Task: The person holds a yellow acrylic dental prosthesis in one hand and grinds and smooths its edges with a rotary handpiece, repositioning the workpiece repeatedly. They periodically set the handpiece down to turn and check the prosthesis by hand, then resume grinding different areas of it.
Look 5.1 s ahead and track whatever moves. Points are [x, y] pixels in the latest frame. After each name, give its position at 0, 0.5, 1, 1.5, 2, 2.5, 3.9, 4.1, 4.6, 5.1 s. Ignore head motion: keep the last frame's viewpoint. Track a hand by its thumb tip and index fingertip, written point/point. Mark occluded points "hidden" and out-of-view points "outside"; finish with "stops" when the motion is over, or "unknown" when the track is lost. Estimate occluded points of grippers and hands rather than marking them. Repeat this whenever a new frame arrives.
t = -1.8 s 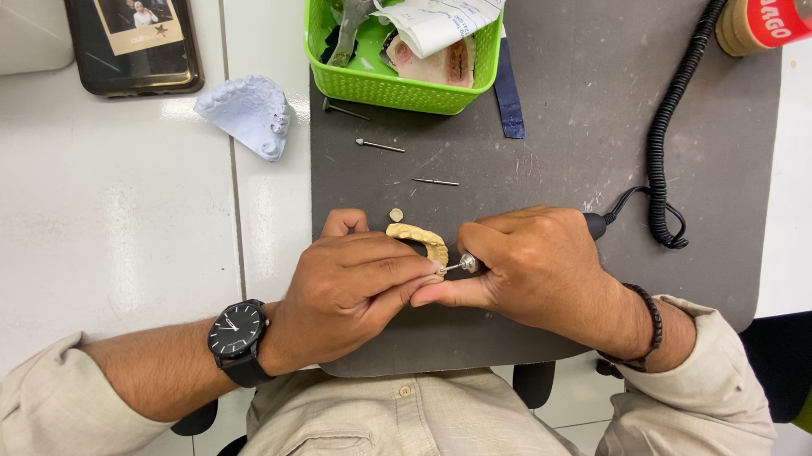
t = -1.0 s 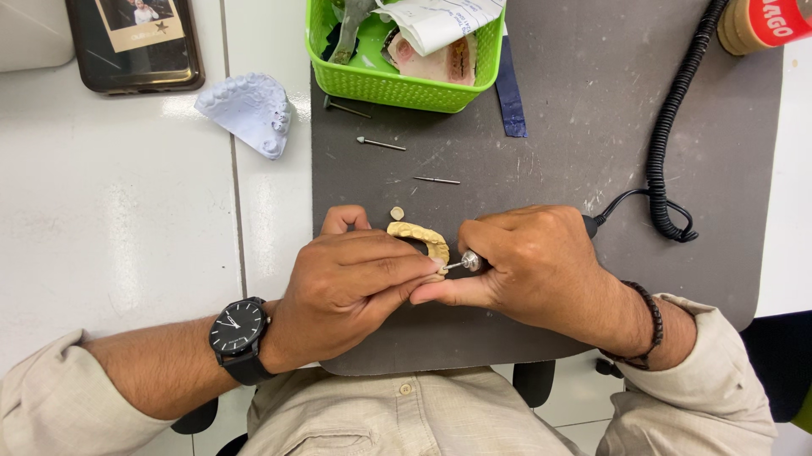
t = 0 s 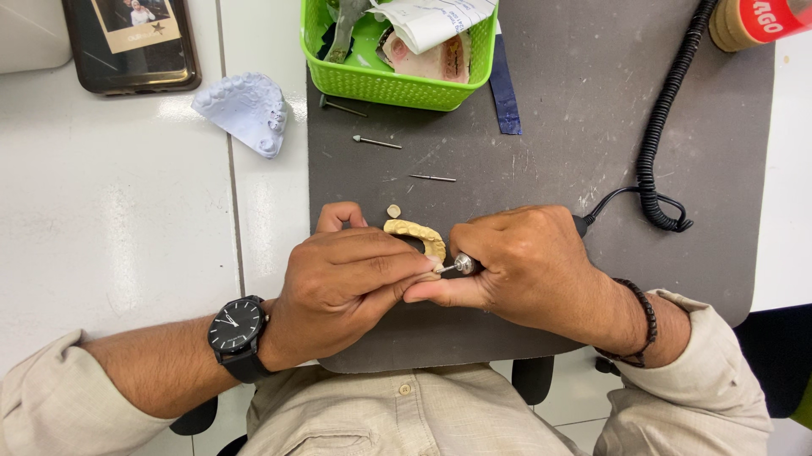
black rotary handpiece: [523, 243] [468, 183] [457, 164] [443, 186] [451, 178] [466, 177] [488, 192] [489, 198] [480, 195] [484, 187]
small ivory dental crown: [438, 269] [378, 209] [370, 191] [354, 216] [360, 206] [376, 206] [399, 219] [399, 223] [390, 222] [392, 219]
left hand: [414, 275]/[424, 267] [368, 223]/[370, 210] [359, 212]/[360, 197] [341, 233]/[342, 215] [348, 223]/[351, 204] [361, 223]/[362, 207] [382, 232]/[385, 219] [385, 237]/[387, 224] [377, 236]/[379, 223] [377, 235]/[379, 222]
right hand: [413, 305]/[472, 265] [359, 249]/[423, 209] [357, 237]/[428, 197] [339, 255]/[413, 213] [346, 246]/[418, 205] [363, 248]/[435, 207] [381, 261]/[445, 218] [384, 266]/[444, 225] [375, 263]/[439, 221] [379, 258]/[450, 213]

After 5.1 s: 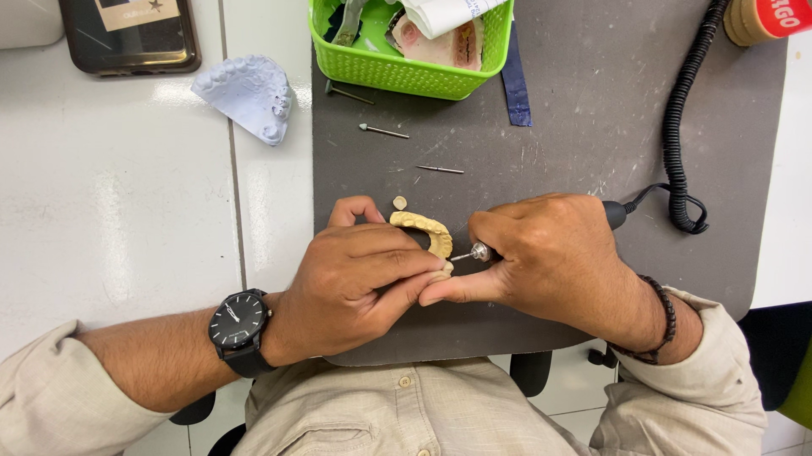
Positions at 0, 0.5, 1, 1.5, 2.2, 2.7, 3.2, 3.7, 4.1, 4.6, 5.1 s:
black rotary handpiece: [546, 233] [537, 231] [544, 240] [557, 246] [554, 249] [553, 246] [553, 243] [554, 237] [546, 246] [536, 244] [537, 249]
small ivory dental crown: [448, 266] [446, 259] [457, 269] [466, 276] [464, 275] [461, 273] [460, 272] [461, 268] [450, 256] [445, 282] [454, 286]
left hand: [431, 281]/[435, 270] [430, 276]/[435, 262] [437, 281]/[446, 268] [447, 288]/[453, 275] [448, 288]/[453, 277] [444, 286]/[450, 273] [443, 285]/[449, 272] [444, 281]/[448, 270] [442, 272]/[447, 255] [432, 300]/[433, 284] [441, 305]/[444, 286]
right hand: [429, 304]/[505, 256] [429, 298]/[499, 254] [436, 306]/[493, 262] [444, 313]/[503, 266] [444, 315]/[502, 269] [440, 311]/[506, 267] [439, 307]/[507, 264] [444, 300]/[505, 260] [463, 259]/[460, 242] [435, 305]/[484, 266] [430, 325]/[500, 274]

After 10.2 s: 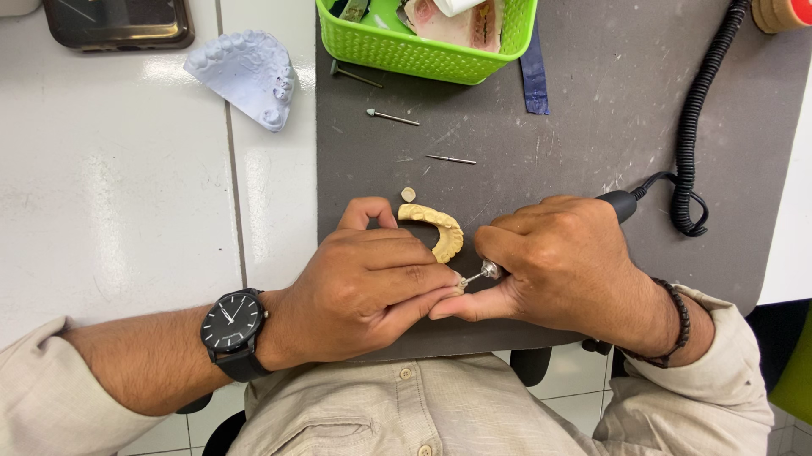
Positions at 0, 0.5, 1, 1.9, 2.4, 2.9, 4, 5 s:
black rotary handpiece: [554, 236] [557, 234] [560, 236] [558, 243] [558, 252] [554, 250] [548, 256] [542, 257]
small ivory dental crown: [461, 284] [458, 283] [461, 282] [465, 295] [464, 304] [461, 300] [453, 303] [448, 306]
left hand: [446, 302]/[451, 287] [443, 305]/[448, 286] [445, 306]/[450, 286] [439, 312]/[456, 291] [441, 315]/[458, 301] [435, 312]/[452, 298] [433, 313]/[445, 302] [429, 319]/[440, 305]
right hand: [434, 318]/[511, 265] [434, 318]/[511, 266] [438, 318]/[519, 269] [438, 335]/[509, 274] [434, 338]/[515, 285] [430, 337]/[506, 282] [420, 339]/[492, 283] [418, 340]/[489, 285]

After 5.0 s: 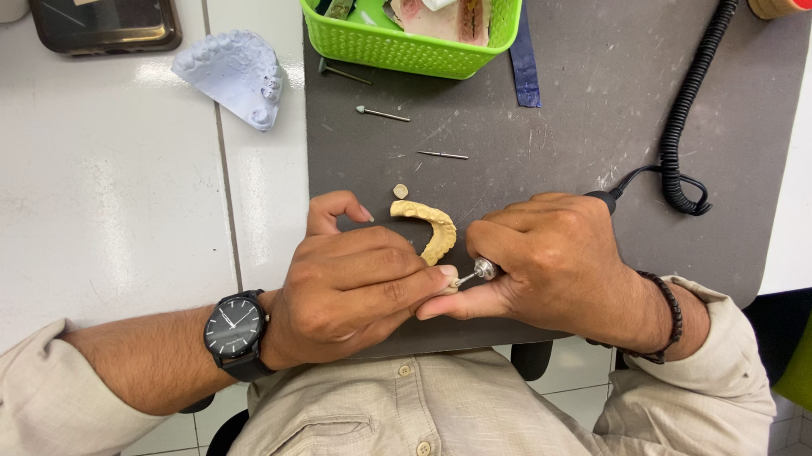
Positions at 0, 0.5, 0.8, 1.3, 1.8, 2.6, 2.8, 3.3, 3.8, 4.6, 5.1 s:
black rotary handpiece: [543, 234] [541, 233] [542, 236] [538, 234] [540, 232] [542, 230] [540, 230] [537, 232] [550, 228] [529, 224] [531, 230]
small ivory dental crown: [453, 284] [451, 281] [453, 281] [451, 277] [453, 275] [451, 276] [448, 275] [446, 275] [444, 269] [445, 272] [446, 279]
left hand: [435, 297]/[445, 282] [434, 293]/[445, 281] [433, 294]/[443, 282] [430, 290]/[444, 278] [431, 289]/[444, 276] [433, 289]/[443, 280] [429, 290]/[438, 278] [428, 290]/[434, 278] [435, 279]/[430, 271] [435, 288]/[435, 272] [432, 297]/[438, 282]
right hand: [426, 318]/[493, 264] [426, 316]/[496, 263] [425, 316]/[491, 263] [423, 310]/[492, 263] [425, 311]/[495, 263] [425, 313]/[499, 263] [421, 312]/[498, 262] [419, 312]/[497, 265] [454, 293]/[487, 247] [426, 309]/[487, 250] [426, 319]/[487, 257]

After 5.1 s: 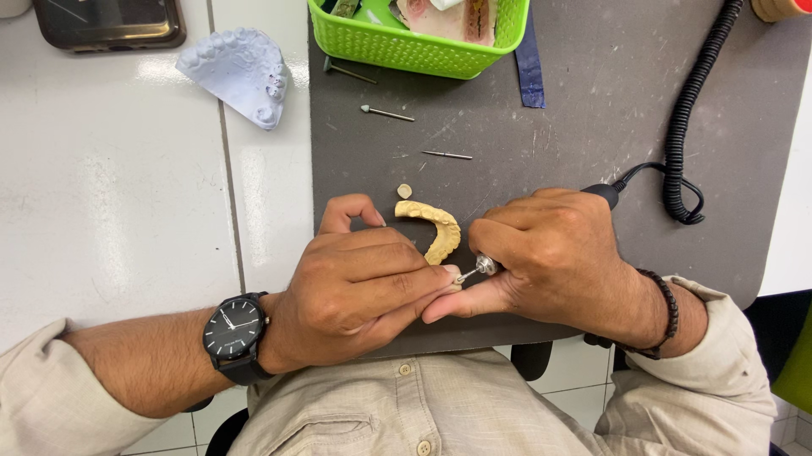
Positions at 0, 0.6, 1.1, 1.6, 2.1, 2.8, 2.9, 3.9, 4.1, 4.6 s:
black rotary handpiece: [546, 229] [547, 233] [579, 144] [583, 141] [594, 128] stops
small ivory dental crown: [457, 279] [457, 280] [439, 245] [440, 234] [442, 236] hidden hidden [444, 220] stops
left hand: [442, 297]/[449, 282] [441, 297]/[449, 280] [429, 261]/[428, 248] [429, 249]/[434, 236] [440, 260]/[446, 242] [404, 246]/[416, 222] stops
right hand: [434, 320]/[498, 256] [430, 320]/[503, 265] [513, 145]/[538, 110] [507, 156]/[524, 116] [455, 263]/[452, 237] [447, 235]/[445, 216] [445, 237]/[442, 216] [461, 241]/[468, 207] [463, 253]/[451, 225] [464, 249]/[465, 208]

